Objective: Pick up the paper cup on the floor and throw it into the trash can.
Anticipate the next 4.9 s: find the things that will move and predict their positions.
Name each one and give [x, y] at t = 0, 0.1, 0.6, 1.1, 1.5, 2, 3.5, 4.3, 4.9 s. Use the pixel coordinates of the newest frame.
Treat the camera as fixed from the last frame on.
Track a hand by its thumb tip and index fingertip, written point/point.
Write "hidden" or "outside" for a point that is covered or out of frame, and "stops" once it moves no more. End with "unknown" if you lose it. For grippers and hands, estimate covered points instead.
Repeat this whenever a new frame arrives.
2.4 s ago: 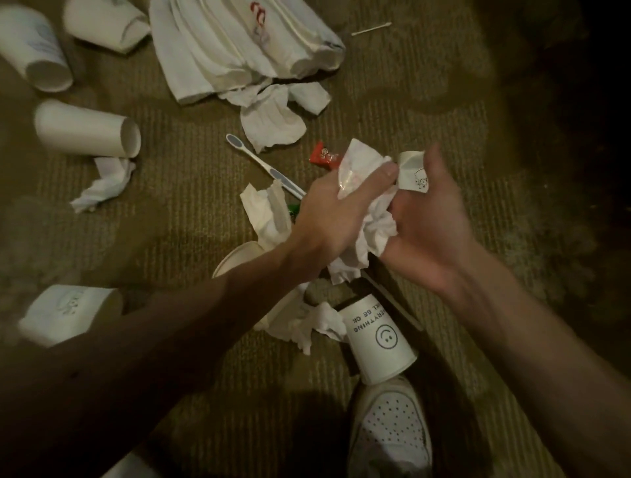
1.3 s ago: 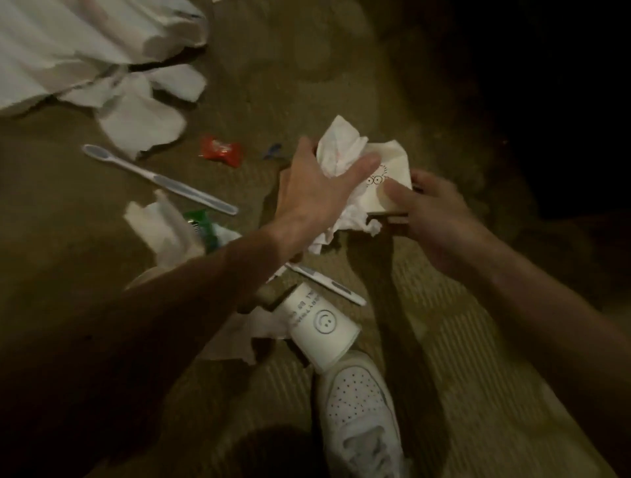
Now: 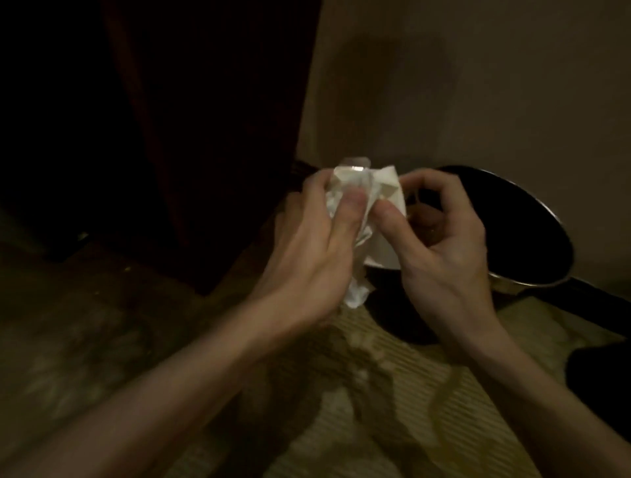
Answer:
bunch of tissue and crushed paper cup: [367, 212] [440, 186] [516, 240] hidden hidden hidden hidden hidden hidden
left hand: [360, 174]/[355, 156] [437, 140]/[423, 131] [512, 211]/[504, 209] [413, 248]/[379, 258] outside outside outside outside outside
right hand: [379, 199]/[393, 182] [456, 168]/[474, 152] [518, 236]/[521, 224] [416, 284]/[418, 267] outside outside outside outside outside

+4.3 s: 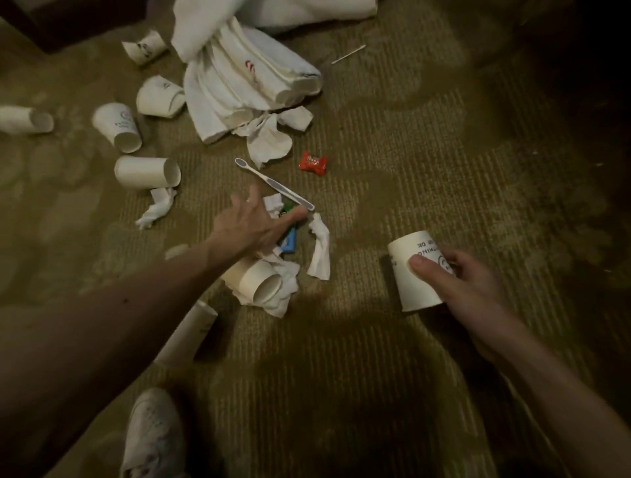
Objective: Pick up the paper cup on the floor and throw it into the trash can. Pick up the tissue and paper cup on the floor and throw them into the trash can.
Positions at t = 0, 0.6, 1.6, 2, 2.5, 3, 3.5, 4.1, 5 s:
smiley paper cup: [419, 271] [420, 273] [421, 274] [488, 246] hidden hidden hidden hidden hidden
white toothbrush: hidden hidden [297, 292] [388, 302] hidden hidden hidden hidden hidden
torn white tissue: [272, 204] [283, 221] [327, 214] [418, 197] hidden hidden hidden hidden hidden
green and blue wrapper: [288, 227] [289, 236] [339, 226] [430, 215] hidden hidden hidden hidden hidden
folded strip of tissue: [319, 246] [319, 246] [343, 272] [425, 280] hidden hidden hidden hidden hidden
left hand: [311, 219]/[273, 190] [303, 237]/[279, 234] [361, 238]/[329, 224] [465, 218]/[449, 221] unknown
right hand: [413, 258]/[423, 247] [415, 263]/[416, 254] [417, 258]/[421, 255] [513, 218]/[509, 216] unknown

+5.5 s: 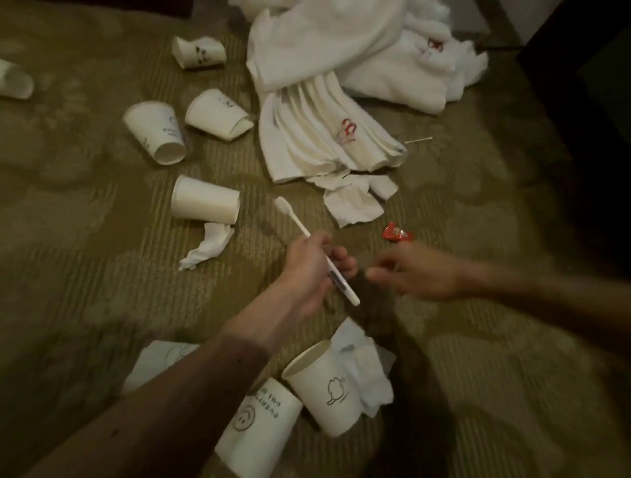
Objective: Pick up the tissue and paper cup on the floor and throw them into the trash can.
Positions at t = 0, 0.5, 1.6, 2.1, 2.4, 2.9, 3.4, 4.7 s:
white and blue toothbrush: [317, 251] [304, 271] [288, 324] [258, 299] [237, 316] [174, 329] [156, 354] [160, 288]
red candy wrapper: [397, 234] hidden [296, 324] [263, 311] [238, 325] hidden hidden hidden
wide crumpled tissue: [367, 365] [367, 365] [365, 379] [328, 305] [248, 319] [188, 370] [164, 377] [176, 298]
twisted white tissue: [208, 245] [208, 245] [208, 245] [208, 245] [208, 245] [208, 245] [208, 245] [194, 249]
left hand: [324, 236]/[333, 238] [310, 246]/[321, 257] [311, 299]/[316, 314] [281, 271]/[281, 296] [230, 253]/[290, 283] [189, 297]/[214, 314] [167, 324]/[186, 312] [165, 246]/[186, 272]
right hand: [368, 273]/[372, 285] [376, 245]/[377, 232] [355, 378]/[341, 337] [346, 305]/[345, 295] [238, 321]/[237, 318] [199, 312]/[181, 343] [222, 394]/[228, 351] [196, 251]/[199, 265]

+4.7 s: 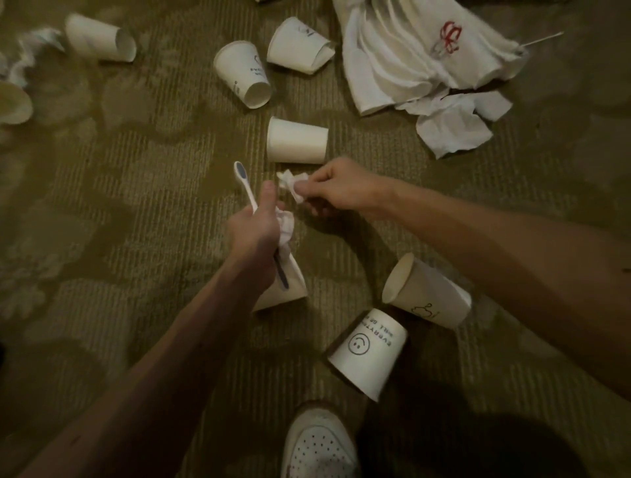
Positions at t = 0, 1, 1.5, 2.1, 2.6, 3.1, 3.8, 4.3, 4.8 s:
white and blue toothbrush: [262, 225] [342, 197] [348, 209] [368, 206] [325, 263] [378, 271] hidden hidden hidden
wide crumpled tissue: [284, 229] [366, 206] [371, 216] hidden hidden hidden hidden hidden hidden
large torn tissue: [456, 121] [452, 112] [440, 148] [418, 197] [358, 289] [401, 300] hidden hidden hidden
paper cup with cat outline: [427, 293] [427, 293] [427, 293] [427, 293] [427, 295] [427, 306] outside hidden hidden
left hand: [269, 181]/[287, 207] [358, 153]/[363, 180] [361, 162]/[371, 191] [407, 128]/[400, 160] [382, 229]/[365, 242] [430, 254]/[421, 257] unknown
right hand: [295, 187]/[297, 201] [423, 124]/[428, 111] [428, 156]/[426, 160] [398, 186]/[386, 185] [413, 284]/[401, 238] [424, 317]/[414, 265] unknown

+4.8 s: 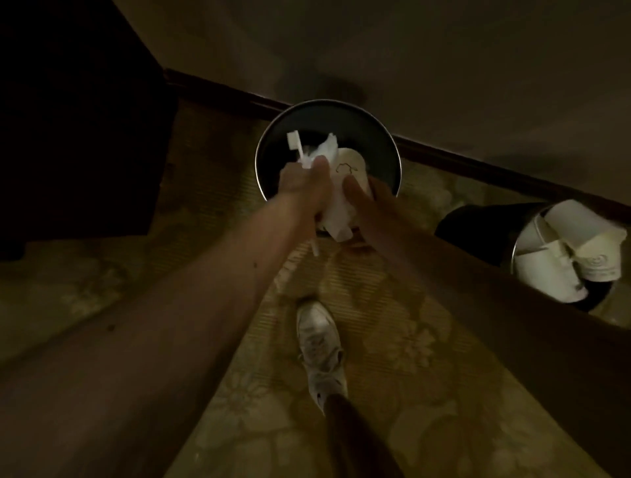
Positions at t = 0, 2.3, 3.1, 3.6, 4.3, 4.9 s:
left hand: [325, 160]/[317, 171] outside outside outside unknown
right hand: [346, 174]/[351, 172] outside outside outside unknown

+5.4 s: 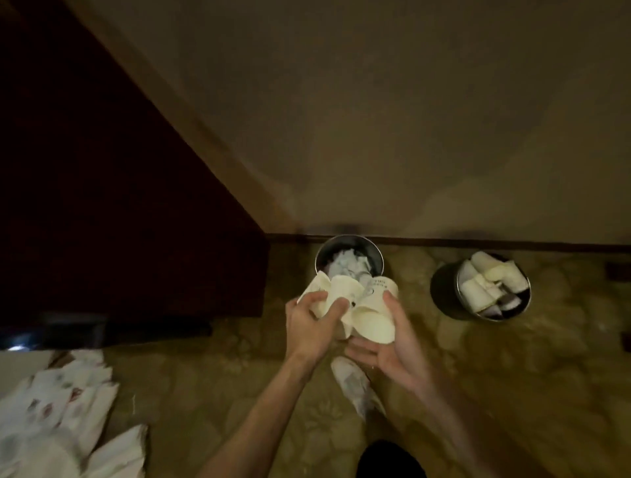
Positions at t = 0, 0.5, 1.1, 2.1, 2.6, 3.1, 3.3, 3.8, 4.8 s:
smiley paper cup: [376, 310] [360, 276] [340, 278] hidden hidden hidden hidden hidden hidden
squashed paper cup with cartoon face: [314, 293] [333, 268] hidden hidden hidden hidden hidden hidden hidden
paper cup with bear face: [342, 301] [345, 274] hidden hidden hidden hidden hidden hidden hidden
left hand: [350, 299]/[332, 296] [348, 272]/[339, 272] [334, 282]/[335, 287] outside outside outside outside outside outside
right hand: [382, 295]/[358, 303] [365, 268]/[360, 278] [353, 280]/[356, 284] outside outside outside outside outside outside

